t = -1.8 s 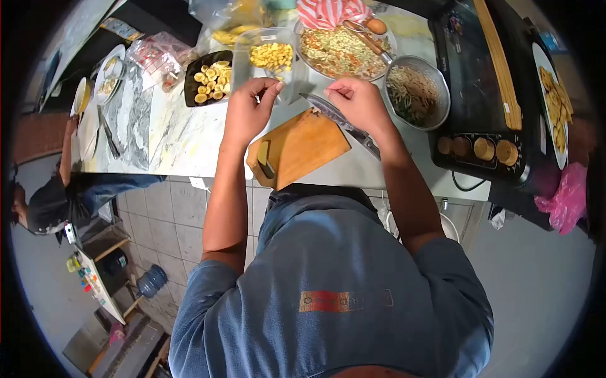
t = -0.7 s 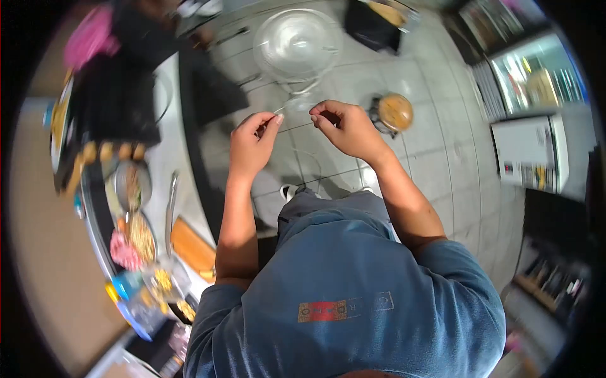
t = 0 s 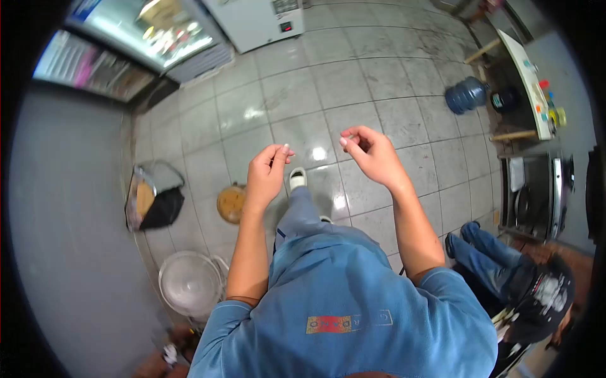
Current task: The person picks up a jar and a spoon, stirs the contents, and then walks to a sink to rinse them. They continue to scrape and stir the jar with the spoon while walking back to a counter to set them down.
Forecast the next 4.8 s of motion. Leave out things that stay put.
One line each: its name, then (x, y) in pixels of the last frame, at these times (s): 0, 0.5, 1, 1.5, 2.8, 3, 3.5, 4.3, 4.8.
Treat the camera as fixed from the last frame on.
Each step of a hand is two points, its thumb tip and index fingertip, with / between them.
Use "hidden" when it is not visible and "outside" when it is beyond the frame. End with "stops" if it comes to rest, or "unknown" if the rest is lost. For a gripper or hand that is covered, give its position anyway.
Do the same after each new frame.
clear jar with teal label: hidden hidden hidden hidden (526, 63) (526, 63) (526, 63) (517, 25) outside
metal spoon: hidden hidden hidden hidden (532, 63) (532, 63) (532, 63) (523, 26) hidden
left hand: (284, 145)/(288, 154) (382, 32)/(375, 40) (426, 2)/(422, 6) outside outside (490, 2)/(489, 3) (503, 22)/(501, 22) (509, 25)/(508, 21) outside
right hand: (344, 141)/(344, 139) (424, 69)/(423, 72) (466, 38)/(465, 40) (467, 12)/(466, 14) (500, 11)/(500, 13) (506, 20)/(506, 23) (523, 55)/(527, 63) (515, 26)/(520, 28) outside

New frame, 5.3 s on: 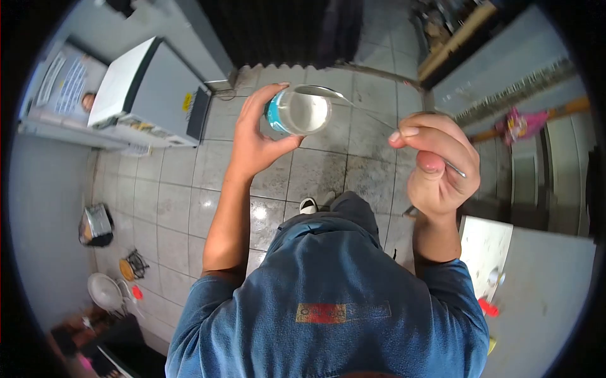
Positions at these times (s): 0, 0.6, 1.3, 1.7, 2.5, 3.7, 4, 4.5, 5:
clear jar with teal label: (296, 111) (157, 152) (99, 167) (83, 207) (68, 238) (69, 281) (73, 301) (75, 308) (78, 316)
metal spoon: (379, 121) (124, 133) (64, 142) (47, 198) (42, 231) (46, 280) (53, 300) (63, 309) (62, 314)
left hand: (298, 133)/(282, 87) (168, 166)/(144, 145) (105, 170)/(91, 165) (89, 208)/(75, 207) (72, 237)/(62, 242) (70, 276)/(66, 285) (74, 297)/(70, 306) (78, 307)/(74, 313) (80, 313)/(77, 319)
right hand: (402, 161)/(399, 130) (154, 130)/(148, 122) (78, 142)/(76, 139) (56, 201)/(55, 194) (54, 227)/(49, 230) (51, 275)/(51, 276) (57, 293)/(57, 295) (69, 304)/(67, 306) (66, 310)/(65, 311)

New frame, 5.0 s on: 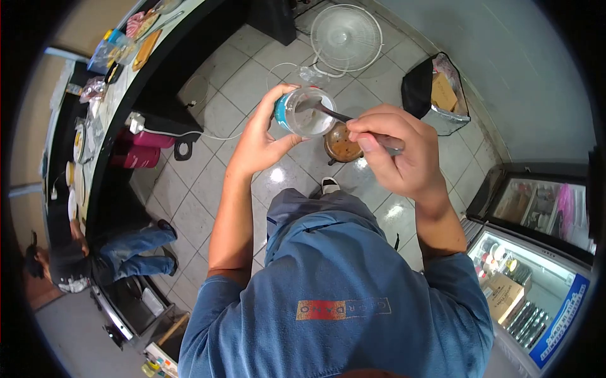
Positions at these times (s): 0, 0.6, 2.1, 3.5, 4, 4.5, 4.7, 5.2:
clear jar with teal label: (304, 112) (375, 160) (387, 328) (396, 292) (391, 293) (385, 288) stops
metal spoon: (347, 120) (408, 229) outside outside outside (398, 377) stops
left hand: (305, 139)/(293, 88) (355, 169)/(391, 139) (372, 320)/(403, 331) (370, 300)/(409, 278) (369, 288)/(408, 290) (364, 280)/(402, 288) stops
right hand: (350, 139)/(349, 125) (409, 243)/(411, 241) outside outside outside outside outside outside/(407, 377)

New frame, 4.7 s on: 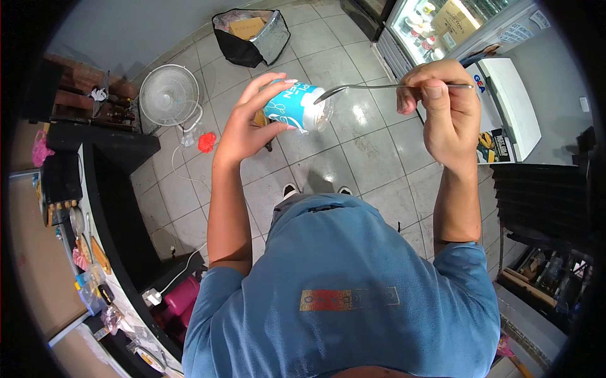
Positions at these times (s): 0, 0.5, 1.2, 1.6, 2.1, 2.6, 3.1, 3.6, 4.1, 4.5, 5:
clear jar with teal label: (297, 105) (305, 110) (305, 104) (298, 106) (278, 113) (279, 120) (286, 117) (283, 125) (287, 127) (276, 127) (281, 118)
metal spoon: (392, 86) (396, 84) (405, 68) (363, 106) (353, 129) (336, 140) (340, 129) (332, 142) (347, 134) (339, 150) (370, 98)
left hand: (289, 129)/(294, 84) (293, 132)/(303, 88) (302, 133)/(299, 84) (295, 132)/(288, 81) (281, 131)/(262, 90) (285, 139)/(265, 96) (291, 151)/(279, 90) (270, 158)/(279, 106) (251, 149)/(287, 110) (244, 156)/(264, 96) (239, 120)/(275, 90)
right hand: (424, 82)/(411, 83) (419, 73)/(408, 76) (447, 61)/(428, 62) (378, 115)/(374, 106) (366, 155)/(373, 133) (347, 151)/(346, 143) (341, 147)/(347, 134) (348, 161)/(340, 147) (338, 167)/(339, 144) (345, 197)/(349, 170) (424, 77)/(407, 78)

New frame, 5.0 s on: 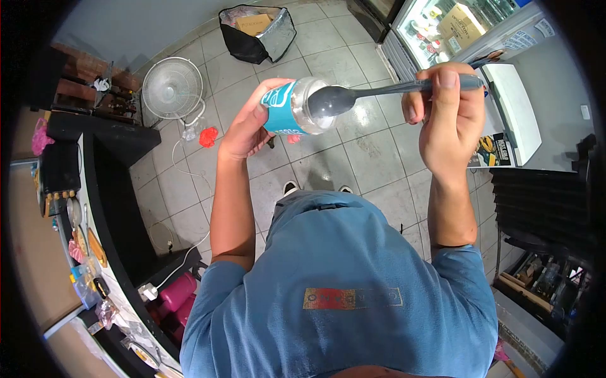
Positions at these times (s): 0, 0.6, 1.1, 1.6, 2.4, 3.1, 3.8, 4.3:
clear jar with teal label: (298, 107) (308, 119) (288, 122) (288, 122) (294, 119) (300, 115) (296, 123) (283, 131)
metal spoon: (394, 89) (378, 91) (382, 143) (382, 147) (385, 143) (377, 139) (348, 150) (317, 156)
left hand: (258, 105)/(291, 80) (268, 101)/(306, 82) (240, 109)/(282, 74) (234, 102)/(278, 79) (247, 92)/(282, 75) (264, 89)/(290, 77) (266, 92)/(295, 89) (247, 97)/(281, 97)
right hand: (445, 72)/(428, 72) (420, 50)/(397, 67) (425, 161)/(413, 132) (417, 181)/(405, 143) (431, 157)/(415, 136) (381, 165)/(385, 145) (351, 192)/(350, 159) (327, 189)/(319, 173)

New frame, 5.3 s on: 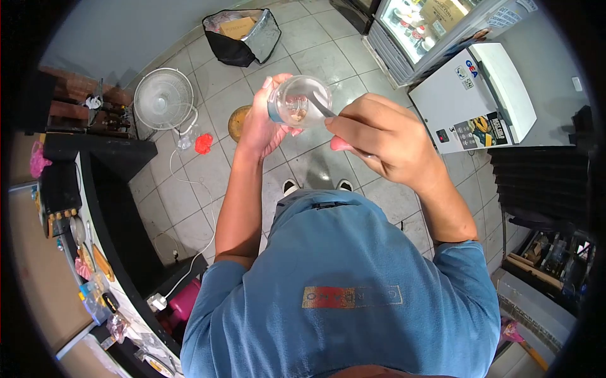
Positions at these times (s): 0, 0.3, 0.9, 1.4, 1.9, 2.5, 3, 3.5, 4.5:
clear jar with teal label: (298, 102) (322, 96) (482, 152) (520, 202) (538, 233) (532, 288) (530, 302) (528, 313) (521, 334)
metal spoon: (334, 118) (358, 107) (507, 196) (534, 232) (546, 259) (533, 306) (531, 316) (529, 324) (523, 341)
left hand: (269, 77)/(297, 79) (289, 71)/(313, 71) (484, 127)/(483, 133) (529, 188)/(525, 193) (546, 228)/(542, 232) (539, 285)/(535, 287) (534, 301)/(531, 303) (531, 313)/(528, 314) (524, 333)/(521, 335)
right hand: (334, 150)/(328, 127) (351, 133)/(353, 113) (497, 209)/(507, 202) (527, 238)/(533, 236) (544, 261)/(546, 262) (532, 307)/(532, 308) (531, 317)/(530, 318) (529, 325)/(528, 325) (523, 342)/(522, 342)

